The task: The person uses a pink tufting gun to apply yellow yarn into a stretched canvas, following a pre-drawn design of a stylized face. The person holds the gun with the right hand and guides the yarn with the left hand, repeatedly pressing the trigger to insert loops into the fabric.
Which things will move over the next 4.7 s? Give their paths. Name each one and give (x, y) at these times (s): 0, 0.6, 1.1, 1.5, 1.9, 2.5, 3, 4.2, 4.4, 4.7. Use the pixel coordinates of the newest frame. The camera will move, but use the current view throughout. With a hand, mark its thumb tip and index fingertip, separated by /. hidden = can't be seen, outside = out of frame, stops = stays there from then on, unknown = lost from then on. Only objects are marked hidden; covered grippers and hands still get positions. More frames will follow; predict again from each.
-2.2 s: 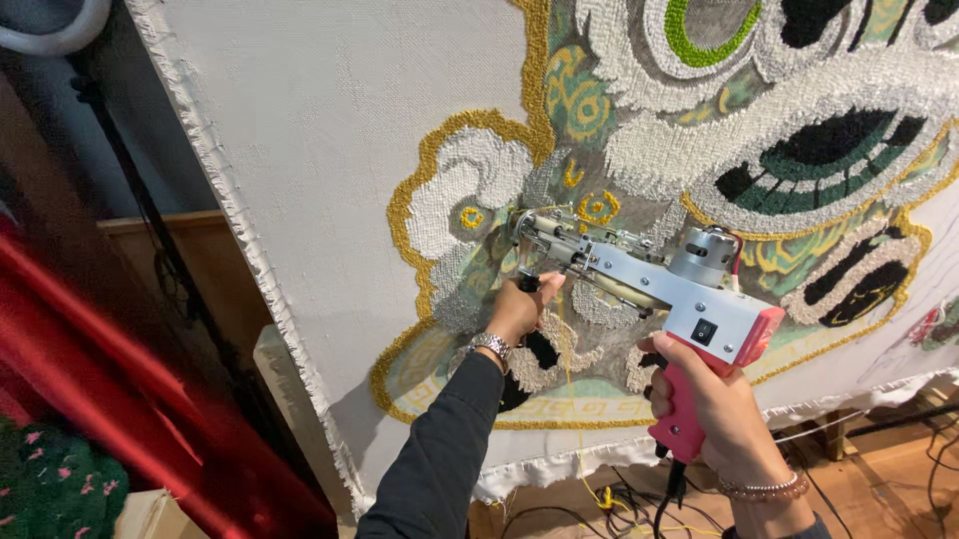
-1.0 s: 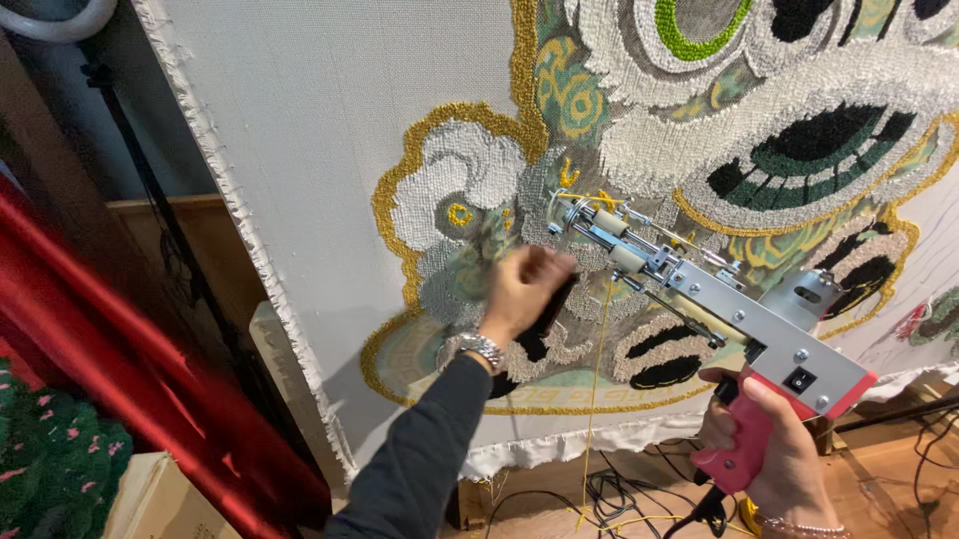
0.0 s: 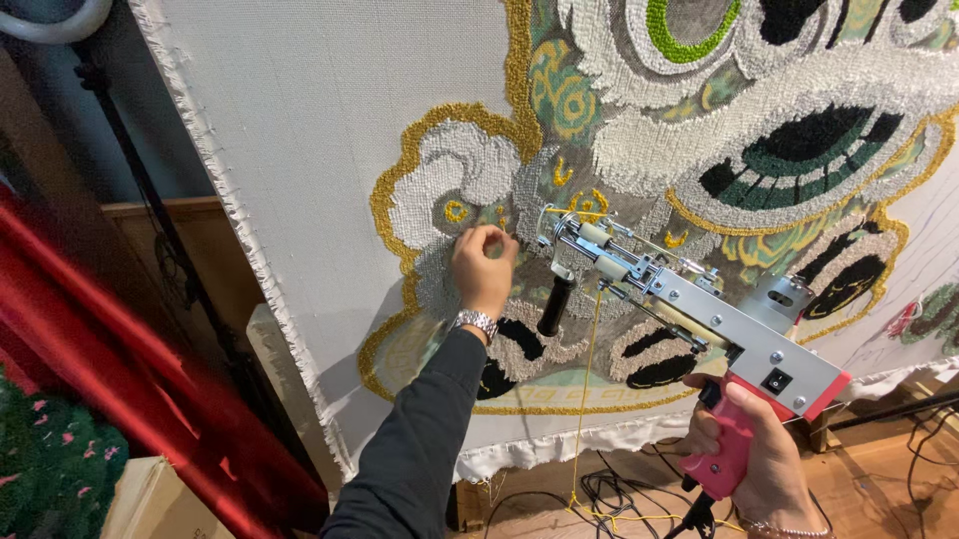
pink and silver tufting gun: (707, 313) (705, 313) (701, 316) (676, 319) (673, 317) (670, 316) (665, 316) (672, 320) (673, 313) (669, 312)
yellow yarn strand: (586, 389) (586, 389) (586, 389) (555, 396) (549, 398) (544, 401) (537, 399) stops
left hand: (512, 237)/(503, 239) (502, 225)/(497, 228) (516, 252)/(510, 259) (568, 313)/(566, 299) (562, 310)/(568, 317) (560, 311)/(563, 316) (552, 316)/(561, 321) (559, 318)/(554, 323) stops
right hand: (734, 389)/(691, 381) (733, 391)/(690, 381) (729, 390)/(690, 384) (717, 391)/(675, 391) (709, 386)/(669, 387) (701, 383)/(664, 382) (695, 382)/(657, 385) (708, 383)/(667, 392) (703, 375)/(663, 383) (701, 376)/(661, 384)

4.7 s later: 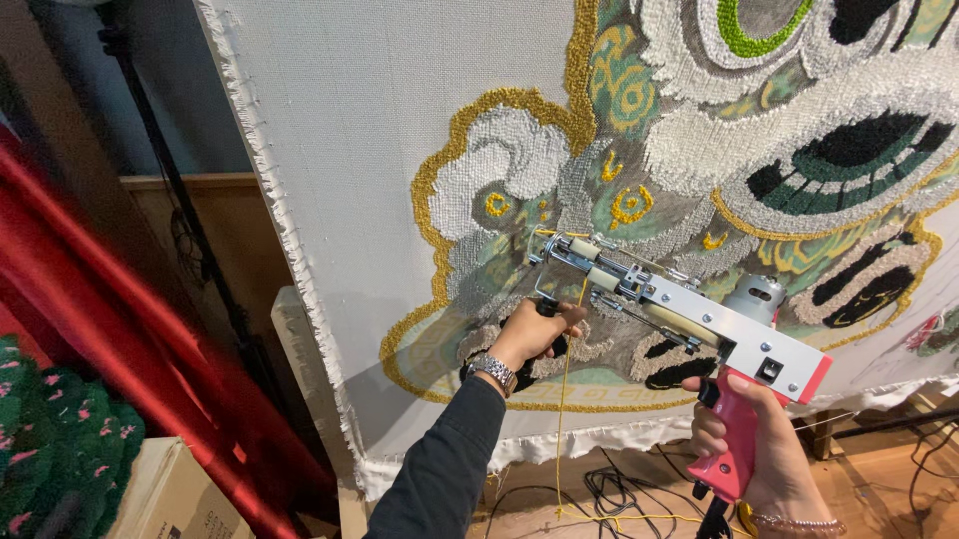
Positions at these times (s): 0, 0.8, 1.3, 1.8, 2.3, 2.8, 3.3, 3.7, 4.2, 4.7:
pink and silver tufting gun: (701, 314) (697, 310) (671, 300) (623, 308) (625, 306) (621, 300) (628, 302) (625, 297) (639, 275) (665, 276)
yellow yarn strand: (562, 401) (564, 401) (564, 392) (565, 389) (566, 388) (568, 386) (580, 389) (586, 389) (591, 376) (585, 373)
left hand: (582, 311)/(575, 318) (580, 307)/(573, 314) (563, 287)/(547, 298) (524, 271)/(503, 290) (504, 273)/(494, 279) (505, 263)/(493, 268) (511, 262)/(504, 281) (520, 266)/(511, 276) (524, 258)/(514, 264) (573, 262)/(559, 265)
right hand: (734, 381)/(689, 387) (727, 374)/(683, 381) (678, 364)/(658, 366) (614, 364)/(617, 368) (617, 365)/(603, 364) (615, 357)/(605, 368) (622, 367)/(618, 374) (628, 359)/(638, 352) (647, 337)/(657, 342) (680, 340)/(671, 344)

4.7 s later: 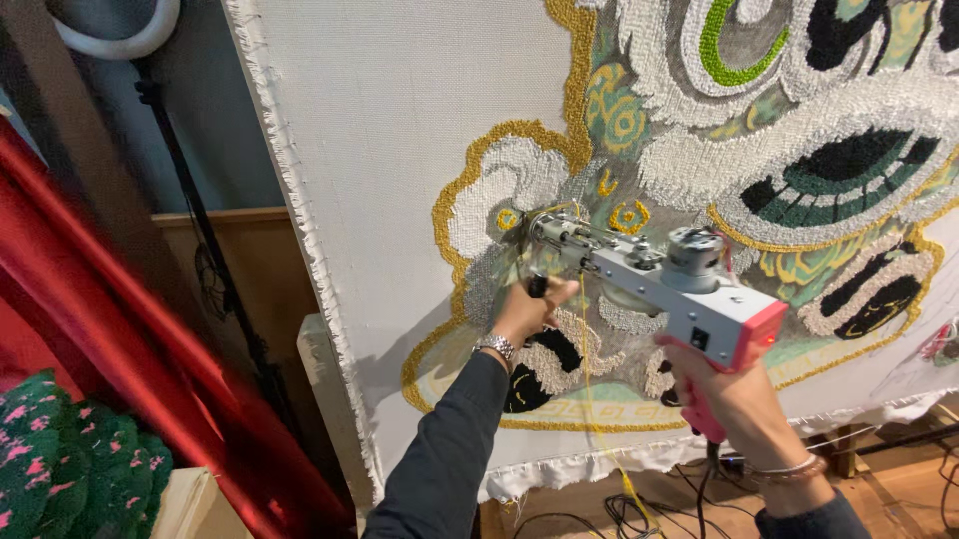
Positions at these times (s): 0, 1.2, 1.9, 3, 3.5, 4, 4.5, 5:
pink and silver tufting gun: (659, 293) (706, 316) (693, 313) (648, 305) (648, 307) (648, 300) stops
yellow yarn strand: (589, 389) (595, 416) (578, 419) (566, 409) (562, 411) (580, 406) (589, 401) (594, 404)
left hand: (573, 284)/(560, 288) (599, 317)/(601, 325) (583, 330)/(578, 336) (565, 306)/(563, 317) (562, 309)/(556, 317) (550, 292)/(538, 312) stops
right hand: (676, 352)/(668, 356) (749, 381)/(707, 383) (730, 371)/(692, 379) (655, 364)/(637, 365) (652, 364)/(632, 366) (654, 357)/(630, 369) (655, 353)/(631, 366) (663, 351)/(638, 366)

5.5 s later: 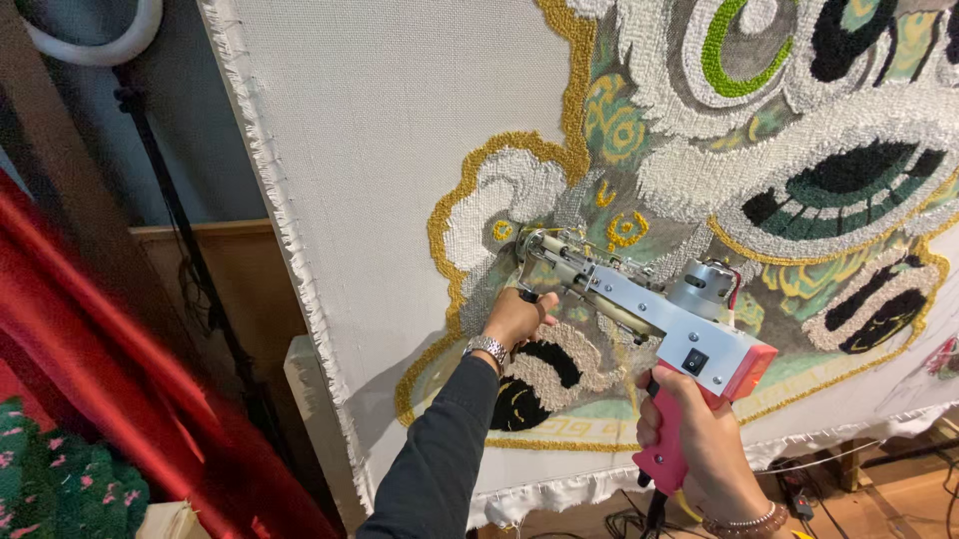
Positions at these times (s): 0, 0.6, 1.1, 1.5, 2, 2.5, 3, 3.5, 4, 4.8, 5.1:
pink and silver tufting gun: (655, 314) (659, 311) (721, 323) (734, 325) (708, 325) (703, 321) (710, 322) (713, 317) (694, 311) (659, 307) (658, 303)
yellow yarn strand: (619, 397) (607, 397) (644, 393) (657, 408) (625, 425) (622, 424) (629, 423) (626, 420) (624, 417) (615, 388) (622, 383)
left hand: (556, 298)/(550, 308) (562, 297)/(554, 309) (622, 317)/(615, 317) (629, 316)/(618, 306) (609, 335)/(604, 337) (603, 336)/(600, 337) (611, 324)/(605, 323) (611, 326)/(604, 325) (601, 319)/(594, 319) (558, 300)/(554, 319) (554, 298)/(551, 320)
right hand: (661, 374)/(645, 385) (668, 374)/(648, 380) (765, 395)/(722, 392) (781, 398)/(734, 392) (755, 393)/(710, 395) (746, 389)/(706, 396) (757, 388)/(716, 394) (761, 386)/(717, 392) (730, 373)/(693, 383) (670, 364)/(637, 372) (667, 363)/(640, 378)

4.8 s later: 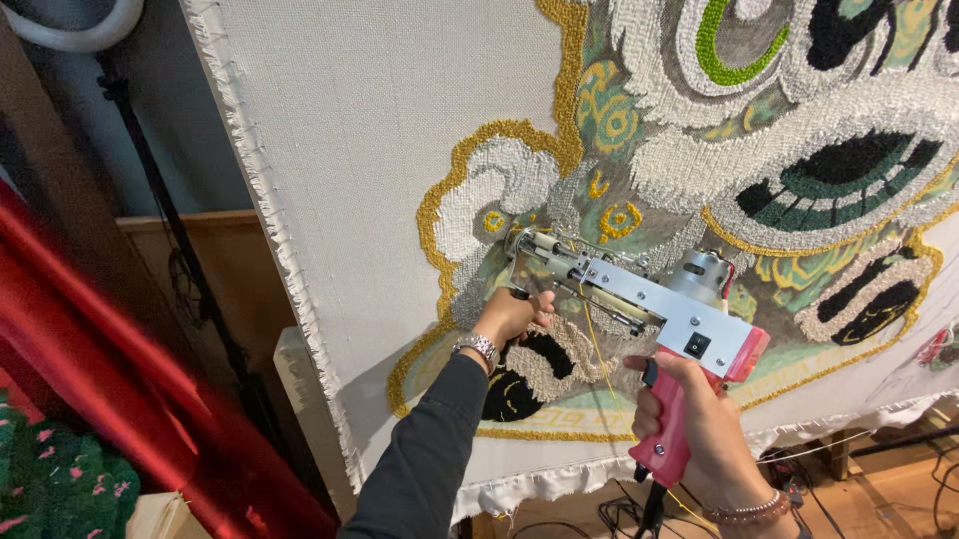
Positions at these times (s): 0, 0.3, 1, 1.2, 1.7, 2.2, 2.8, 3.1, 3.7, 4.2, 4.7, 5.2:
pink and silver tufting gun: (653, 301) (652, 298) (657, 301) (660, 299) (664, 299) (717, 306) (793, 278) (805, 250) (591, 300) (584, 388) (591, 386) (593, 392)
yellow yarn strand: (608, 382) (615, 377) (634, 354) (651, 349) (638, 350) (625, 400) (635, 402) (633, 401) (744, 402) (760, 288) (806, 338) (509, 474)
left hand: (552, 294)/(548, 313) (548, 292)/(545, 314) (551, 290)/(546, 309) (553, 291)/(550, 310) (557, 290)/(555, 306) (610, 305)/(604, 300) (645, 302)/(655, 303) (645, 296)/(654, 295) (493, 350)/(502, 347) (482, 407)/(481, 404) (488, 410)/(489, 414) (484, 416)/(479, 420)
right hand: (663, 359)/(630, 367) (660, 357)/(633, 372) (669, 357)/(644, 373) (670, 355)/(642, 372) (677, 358)/(650, 373) (756, 373)/(712, 373) (944, 345)/(804, 332) (631, 431)/(634, 436) (742, 330)/(745, 347) (774, 163)/(779, 185) (831, 213)/(831, 218) (601, 290)/(582, 253)

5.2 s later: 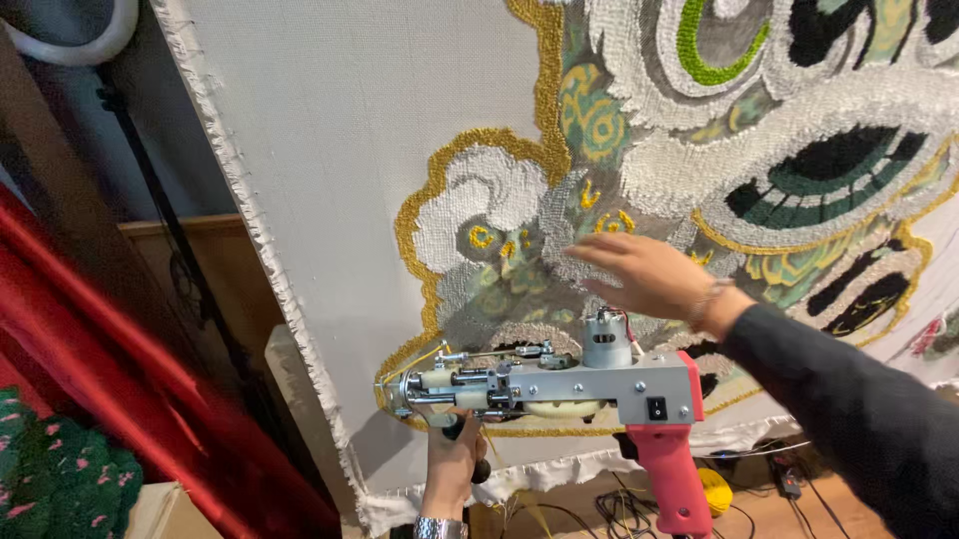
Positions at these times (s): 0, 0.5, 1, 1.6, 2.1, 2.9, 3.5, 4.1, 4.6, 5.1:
pink and silver tufting gun: (584, 389) (566, 410) (576, 424) (610, 363) (659, 336) (710, 351) (692, 344) (683, 342) (665, 335) (628, 329)
yellow yarn strand: (502, 472) (490, 512) (493, 502) (498, 487) (530, 450) (574, 440) (560, 434) (555, 436) (551, 439) (540, 449)
left hand: (477, 415)/(472, 419) (466, 432)/(467, 430) (472, 431)/(471, 432) (497, 384)/(494, 388) (547, 354)/(546, 365) (588, 348)/(586, 350) (580, 337)/(574, 341) (573, 335)/(569, 339) (568, 324)/(564, 327) (544, 311)/(534, 318)
right hand: (586, 287)/(567, 251) (524, 296)/(512, 244) (527, 298)/(514, 243) (632, 298)/(629, 280) (703, 373)/(685, 383) (744, 402)/(737, 421) (722, 392)/(718, 408) (711, 390)/(709, 409) (691, 388)/(683, 407) (630, 387)/(608, 390)

